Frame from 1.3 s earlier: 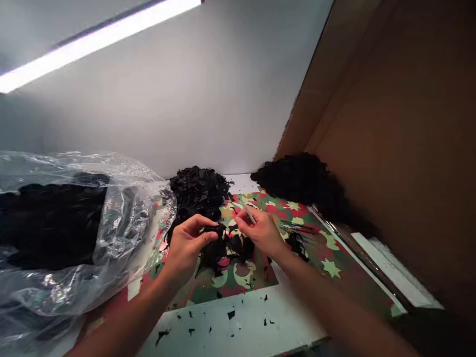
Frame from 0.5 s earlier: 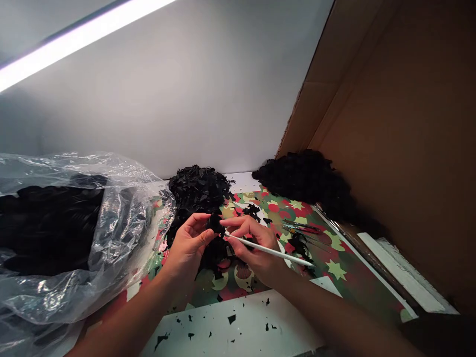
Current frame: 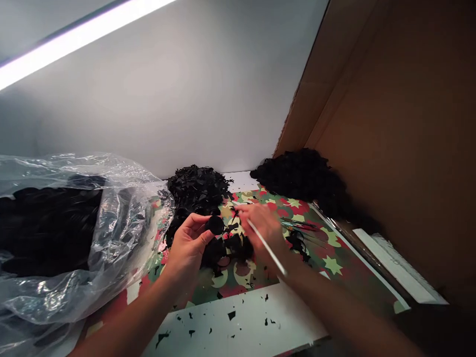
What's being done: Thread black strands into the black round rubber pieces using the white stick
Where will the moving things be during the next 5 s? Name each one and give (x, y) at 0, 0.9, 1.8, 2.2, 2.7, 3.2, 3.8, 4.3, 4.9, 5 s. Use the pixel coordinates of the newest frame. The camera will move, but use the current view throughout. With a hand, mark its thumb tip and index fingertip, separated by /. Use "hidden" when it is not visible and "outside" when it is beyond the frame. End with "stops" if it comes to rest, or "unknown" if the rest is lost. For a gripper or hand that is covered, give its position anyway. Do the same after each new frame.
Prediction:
white stick: (266, 246) (277, 219) (292, 211) (299, 189) (266, 252) (262, 264) (260, 255) (258, 254) (256, 264) (256, 263)
small thread snips: (300, 225) hidden hidden (287, 193) (234, 235) (230, 247) stops
black round rubber piece: (216, 225) (214, 223) (223, 233) (220, 232) (220, 230) (222, 234) (219, 233) stops
left hand: (217, 228)/(210, 220) (212, 223)/(214, 216) (226, 242)/(224, 217) (220, 242)/(221, 217) (224, 238)/(221, 213) (227, 242)/(225, 219) (224, 239)/(221, 219) stops
right hand: (245, 215)/(239, 221) (246, 207)/(251, 215) (300, 229)/(299, 221) (287, 198)/(285, 201) (248, 240)/(231, 225) (238, 247)/(225, 240) (234, 246)/(222, 239) stops

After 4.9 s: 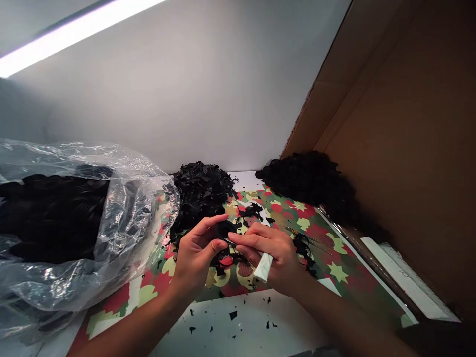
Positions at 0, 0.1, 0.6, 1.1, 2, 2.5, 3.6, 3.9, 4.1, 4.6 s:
white stick: (264, 266) (263, 265) (262, 260) (258, 266) (270, 242) (296, 203) (280, 210) (273, 221) (267, 229) (254, 255)
small thread snips: (234, 244) (234, 244) (232, 241) (230, 244) hidden hidden (315, 233) stops
black round rubber piece: (225, 230) (225, 229) (224, 230) (225, 231) (226, 231) (196, 217) hidden hidden hidden hidden
left hand: (228, 239)/(225, 216) (229, 238)/(226, 215) (230, 239)/(226, 217) (230, 240)/(226, 219) (230, 239)/(227, 218) (200, 232)/(215, 230) (222, 226)/(228, 225) (218, 225)/(222, 215) (222, 229)/(225, 218) (218, 237)/(220, 200)
right hand: (239, 246)/(227, 237) (240, 244)/(227, 235) (239, 243)/(228, 234) (238, 246)/(224, 237) (243, 232)/(231, 226) (292, 212)/(298, 217) (252, 200)/(249, 201) (242, 211)/(243, 216) (237, 219)/(239, 226) (230, 235)/(226, 240)

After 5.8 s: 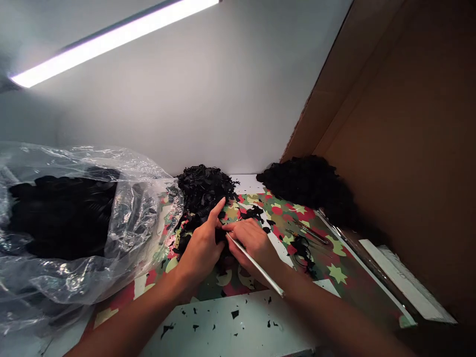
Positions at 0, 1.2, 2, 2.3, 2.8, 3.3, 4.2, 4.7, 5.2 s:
white stick: (255, 264) (272, 233) (243, 263) (245, 268) (245, 218) (287, 227) (265, 264) (269, 215) (269, 228)
black round rubber piece: (221, 234) (227, 227) (228, 237) (232, 236) (227, 225) (226, 223) (224, 223) (222, 219) hidden
left hand: (219, 239)/(223, 200) (235, 234)/(232, 220) (238, 246)/(237, 242) (236, 234)/(233, 235) (230, 231)/(223, 222) (230, 227)/(222, 219) (229, 227)/(222, 224) (220, 220)/(217, 209) (221, 213)/(219, 212)
right hand: (230, 235)/(225, 241) (249, 216)/(240, 220) (235, 239)/(239, 247) (238, 232)/(243, 245) (246, 218)/(246, 224) (259, 209)/(246, 214) (235, 234)/(231, 238) (262, 208)/(260, 213) (252, 213)/(242, 214)

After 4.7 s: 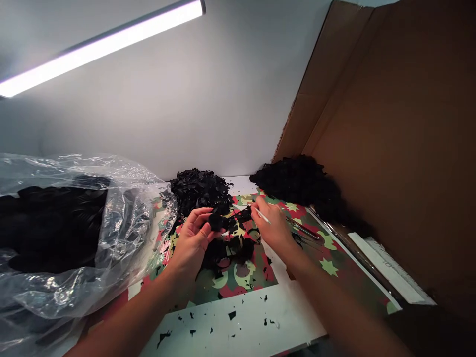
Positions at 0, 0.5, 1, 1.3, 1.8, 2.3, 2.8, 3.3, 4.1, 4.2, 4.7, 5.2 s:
white stick: (262, 215) (261, 228) (227, 252) (226, 239) (242, 228) (233, 262) (245, 240) (257, 216) (236, 244) (253, 229) (234, 243) (274, 199)
black round rubber piece: hidden hidden (221, 230) (217, 228) (220, 230) (221, 230) (218, 230) (223, 233) (224, 239) (226, 240) (224, 237) (220, 235)
left hand: (213, 222)/(211, 212) (214, 216)/(213, 215) (215, 218)/(211, 222) (217, 217)/(213, 226) (225, 238)/(228, 222) (203, 212)/(203, 209) (228, 236)/(224, 213) (222, 231)/(222, 227) (225, 239)/(231, 241) (227, 239)/(230, 241) (227, 240)/(230, 241) (224, 239)/(224, 230)
right hand: (255, 208)/(253, 213) (245, 214)/(235, 215) (227, 226)/(229, 236) (226, 227)/(230, 236) (227, 225)/(235, 238) (225, 239)/(236, 251) (224, 229)/(229, 236) (230, 228)/(229, 238) (243, 222)/(240, 229) (244, 215)/(242, 222) (241, 218)/(238, 225) (257, 198)/(251, 207)

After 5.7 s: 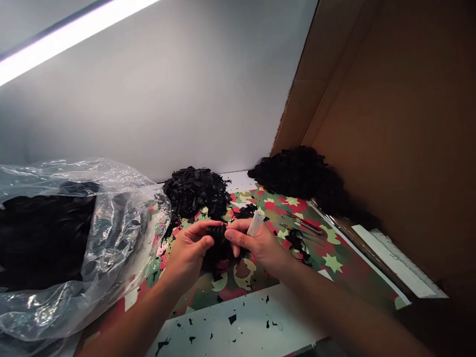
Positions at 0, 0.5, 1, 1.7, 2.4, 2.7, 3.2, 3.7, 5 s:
white stick: (255, 222) (243, 226) (234, 228) (280, 225) (251, 266) (251, 269) (249, 270) (254, 221) (263, 239)
black round rubber piece: (218, 234) (34, 208) hidden hidden hidden hidden hidden hidden hidden
left hand: (215, 235)/(218, 225) (48, 207)/(57, 189) (160, 216)/(165, 199) (216, 236)/(219, 222) (214, 240)/(218, 229) (213, 240)/(217, 229) (213, 239)/(216, 229) (214, 234)/(214, 223) (215, 234)/(218, 226)
right hand: (222, 231)/(225, 244) (244, 206)/(248, 206) (241, 230)/(236, 231) (257, 211)/(234, 225) (222, 242)/(220, 247) (222, 241)/(217, 246) (221, 241)/(217, 246) (243, 213)/(243, 219) (238, 220)/(229, 223)

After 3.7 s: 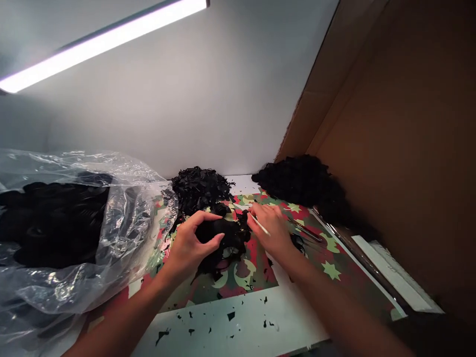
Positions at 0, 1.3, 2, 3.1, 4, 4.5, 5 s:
white stick: (259, 224) (268, 240) hidden (239, 248) (227, 237) (258, 218) (282, 232)
black round rubber piece: (209, 231) (216, 230) (220, 237) (216, 230) (221, 227) stops
left hand: (220, 232)/(220, 222) (221, 232)/(224, 225) (224, 238)/(228, 232) (221, 233)/(222, 224) (222, 235)/(225, 232) (222, 230)/(219, 215) (223, 231)/(217, 220)
right hand: (248, 215)/(248, 221) (244, 220)/(236, 222) (252, 213)/(251, 215) (227, 230)/(222, 227) (237, 222)/(236, 226) (241, 212)/(238, 222) (254, 213)/(238, 218)

